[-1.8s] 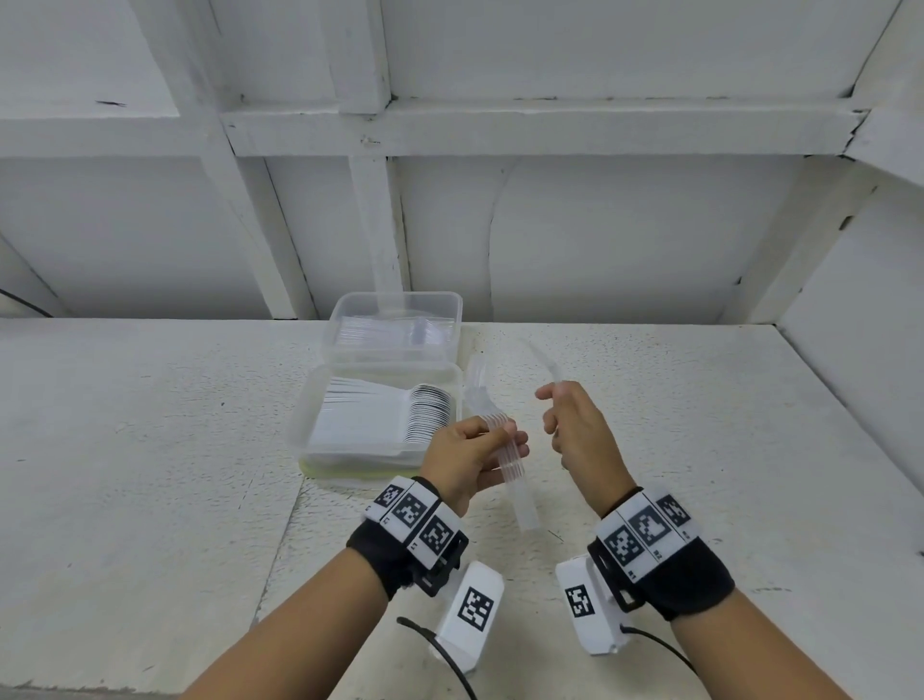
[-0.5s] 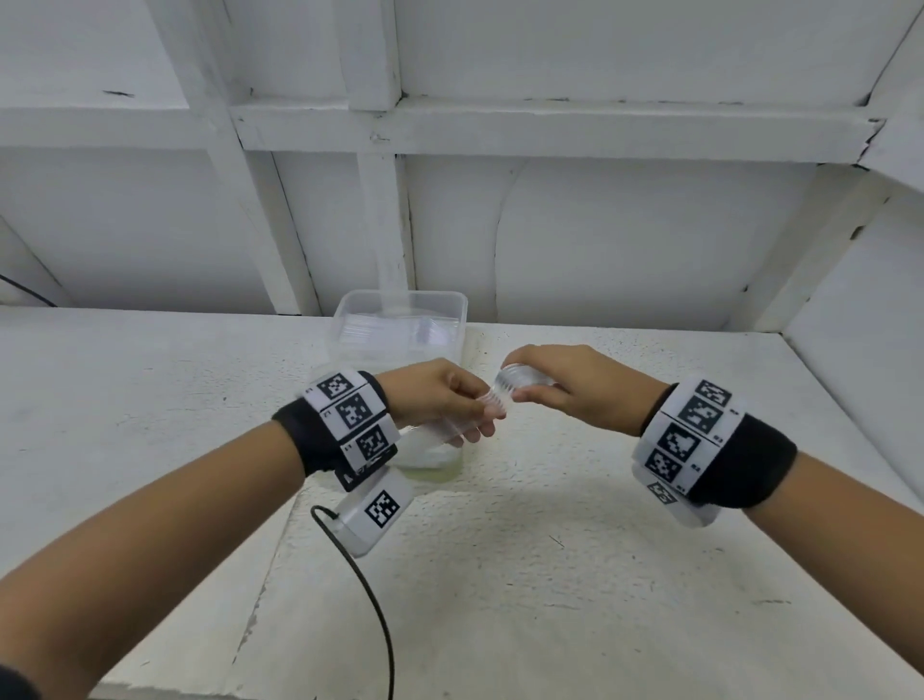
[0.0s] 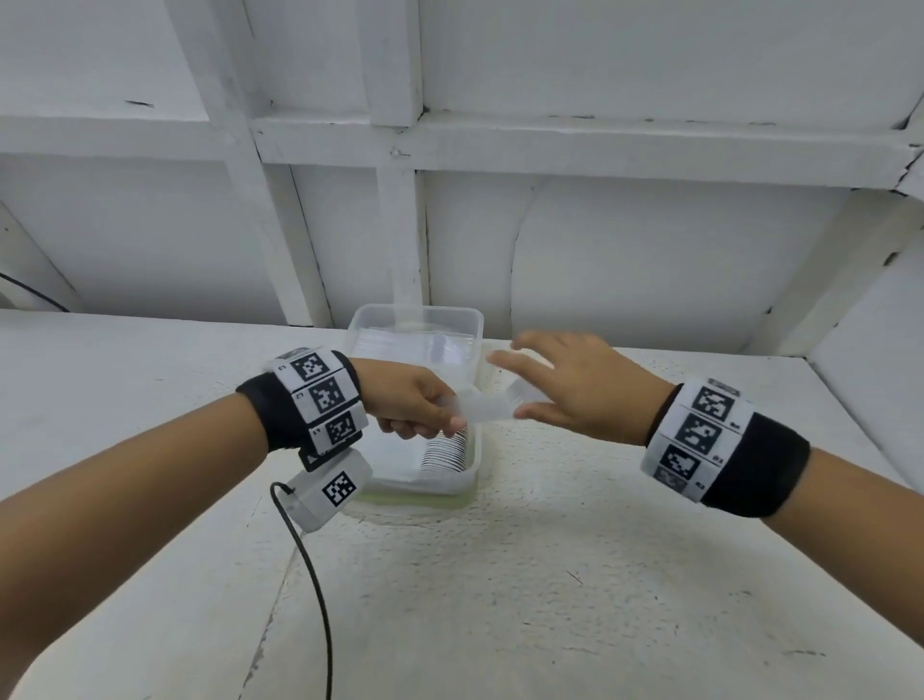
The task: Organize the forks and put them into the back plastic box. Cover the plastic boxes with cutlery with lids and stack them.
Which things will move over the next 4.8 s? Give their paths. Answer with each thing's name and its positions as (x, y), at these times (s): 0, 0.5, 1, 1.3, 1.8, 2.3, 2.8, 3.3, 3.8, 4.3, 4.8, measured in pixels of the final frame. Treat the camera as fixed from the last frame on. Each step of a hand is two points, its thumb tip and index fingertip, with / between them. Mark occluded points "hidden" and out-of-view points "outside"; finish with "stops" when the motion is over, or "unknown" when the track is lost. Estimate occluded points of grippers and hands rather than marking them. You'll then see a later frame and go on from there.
bunch of white plastic forks: (479, 404) (422, 326) (397, 321) (397, 330) (398, 335) (398, 337) (403, 334) hidden hidden hidden hidden
large clear box of spoons: (409, 455) (409, 455) (409, 455) (409, 455) (409, 455) (409, 455) (409, 455) (409, 455) (444, 439) (609, 494) (603, 496)
large clear lid with green rim: (407, 494) (407, 494) (407, 494) (407, 494) (407, 494) (407, 494) (407, 494) (407, 494) (407, 494) (407, 494) (397, 458)
left hand: (461, 426)/(446, 432) (394, 301)/(393, 311) (352, 346)/(358, 339) (351, 347)/(358, 337) (351, 346)/(359, 336) (352, 347)/(357, 334) (353, 343)/(355, 333) (322, 384)/(322, 387) (366, 409)/(368, 390) (525, 454)/(519, 434) (423, 505)/(426, 482)
right hand: (507, 408)/(492, 361) (454, 333)/(446, 315) (418, 325)/(419, 312) (418, 330)/(420, 321) (425, 327)/(417, 327) (436, 330)/(429, 334) (433, 325)/(430, 322) (463, 393)/(470, 375) (533, 426)/(530, 400) (700, 492)/(695, 463) (614, 446)/(613, 412)

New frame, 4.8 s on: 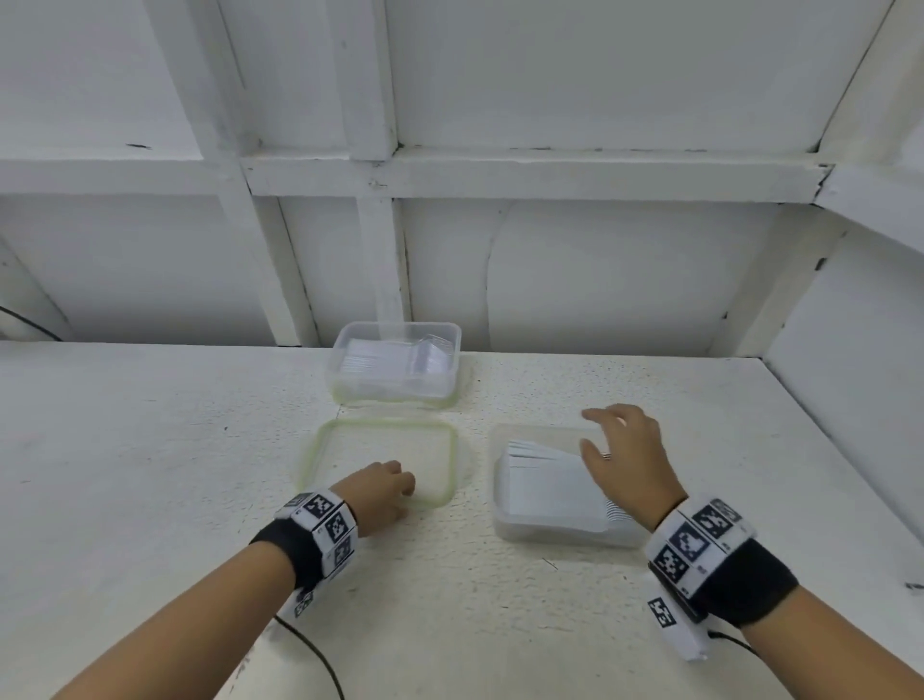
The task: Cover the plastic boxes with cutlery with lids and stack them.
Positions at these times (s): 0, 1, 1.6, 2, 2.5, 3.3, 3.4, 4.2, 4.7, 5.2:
large clear lid with green rim: (381, 460) (574, 454) (577, 471) stops
left hand: (407, 505)/(410, 485) (474, 421)/(473, 422) (491, 437)/(495, 440) (495, 437)/(498, 440) (500, 444)/(478, 456) (494, 453)/(484, 453) (494, 451)/(482, 453) (496, 452)/(482, 445) (496, 454)/(483, 441) (494, 451)/(486, 456)
right hand: (578, 437)/(577, 407) (659, 417)/(651, 428) (651, 450)/(660, 475) (649, 446)/(646, 443) (648, 444)/(650, 439) (651, 459)/(656, 444) (653, 459)/(661, 454) (651, 465)/(651, 459) (654, 466)/(657, 454) (655, 465)/(647, 458)

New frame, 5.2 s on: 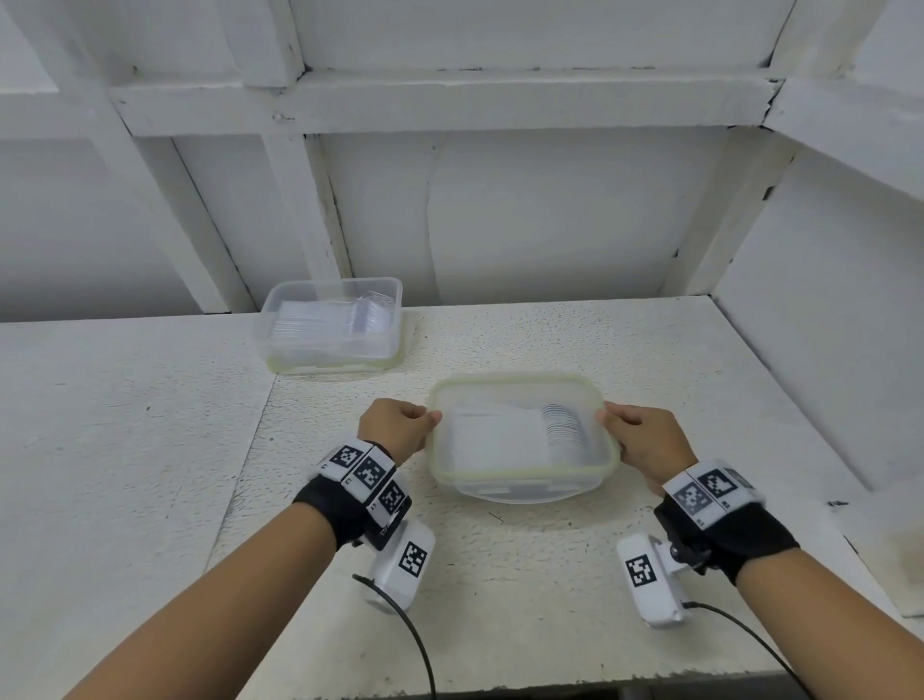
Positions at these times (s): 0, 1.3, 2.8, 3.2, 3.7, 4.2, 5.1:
large clear box of spoons: (521, 445) (476, 452) (470, 450) (531, 401) (549, 381) stops
large clear lid with green rim: (521, 427) (474, 437) (470, 436) (532, 389) (552, 366) stops
small clear box of forks: (332, 325) (332, 325) (332, 325) (332, 325) (332, 325) (330, 322) (363, 442)
left hand: (436, 411)/(430, 415) (415, 439)/(392, 428) (404, 372)/(394, 363) (459, 388)/(453, 395) (388, 325)/(388, 342) (247, 323)/(252, 330) (278, 435)/(271, 448)
right hand: (599, 411)/(593, 404) (510, 402)/(519, 405) (515, 451)/(538, 435) (615, 389)/(621, 374) (561, 305)/(578, 286) (399, 326)/(402, 324) (448, 431)/(446, 421)

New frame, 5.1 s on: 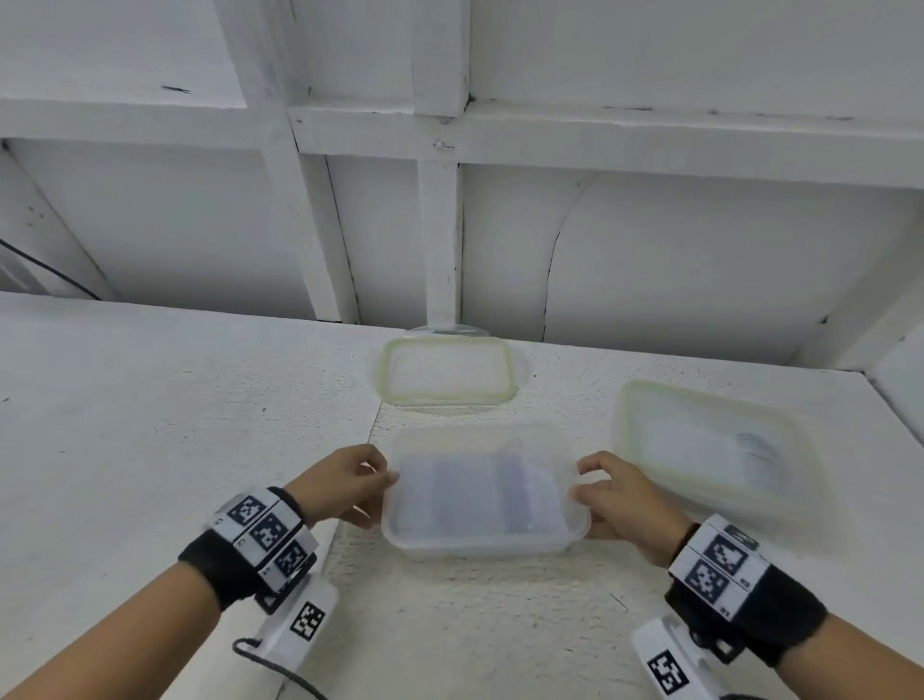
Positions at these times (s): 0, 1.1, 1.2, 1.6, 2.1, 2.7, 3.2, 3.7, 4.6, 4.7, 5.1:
small clear box of forks: (484, 491) (485, 498) (485, 498) (485, 498) (485, 498) (481, 501) (482, 497) (495, 502) (502, 497) stops
small clear lid with green rim: (448, 371) (471, 316) (472, 325) (503, 405) (483, 476) (481, 477) (482, 476) (495, 481) stops
left hand: (396, 467)/(387, 479) (392, 285)/(404, 270) (389, 298)/(405, 278) (406, 332)/(419, 351) (400, 440)/(391, 446) (399, 440)/(389, 469) (395, 449)/(390, 447) (429, 430)/(397, 402) (447, 490)/(416, 474) (445, 488)/(415, 474) (435, 415)/(419, 413)
right hand: (574, 494)/(570, 481) (558, 351)/(583, 287) (574, 350)/(588, 297) (619, 373)/(617, 365) (569, 462)/(567, 479) (568, 460)/(581, 470) (570, 467)/(571, 460) (582, 491)/(595, 499) (539, 458)/(542, 435) (540, 459)/(543, 436) (552, 514)/(571, 496)

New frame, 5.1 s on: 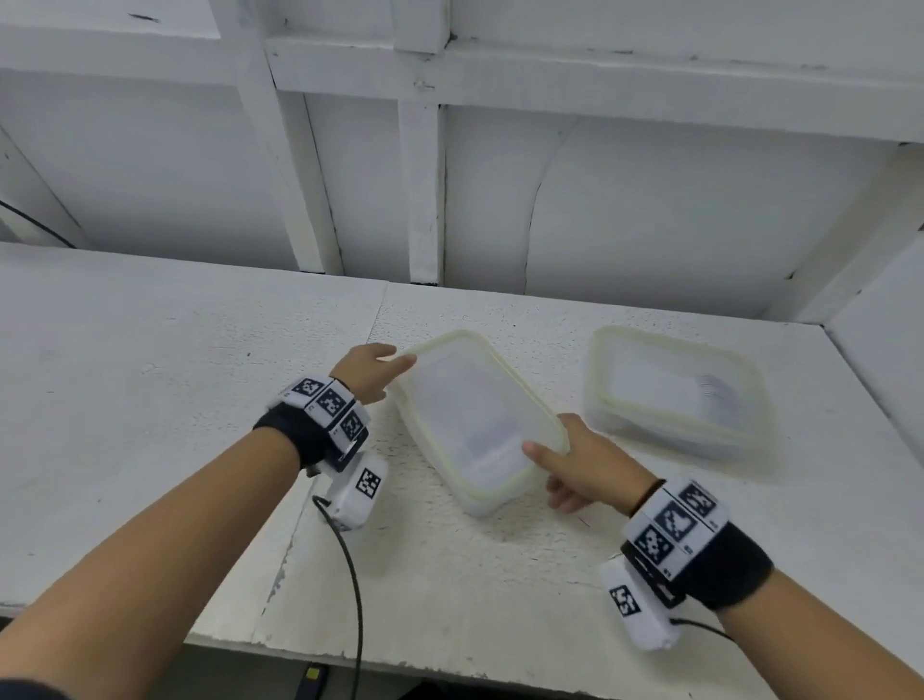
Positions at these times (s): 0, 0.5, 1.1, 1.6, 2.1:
large clear box of spoons: (679, 398) (679, 398) (679, 398) (678, 395) (550, 371)
large clear lid with green rim: (679, 385) (679, 385) (679, 385) (682, 382) (552, 355)
small clear box of forks: (478, 427) (450, 304) (449, 290) stops
small clear lid with green rim: (478, 413) (451, 288) (449, 276) stops
left hand: (415, 354)/(401, 355) (384, 285)/(386, 298) (395, 258)/(387, 254) (610, 355)/(582, 344) (472, 343)/(459, 337)
right hand: (522, 440)/(542, 427) (510, 293)/(517, 284) (511, 273)/(526, 251) (729, 377)/(761, 363) (604, 350)/(604, 342)

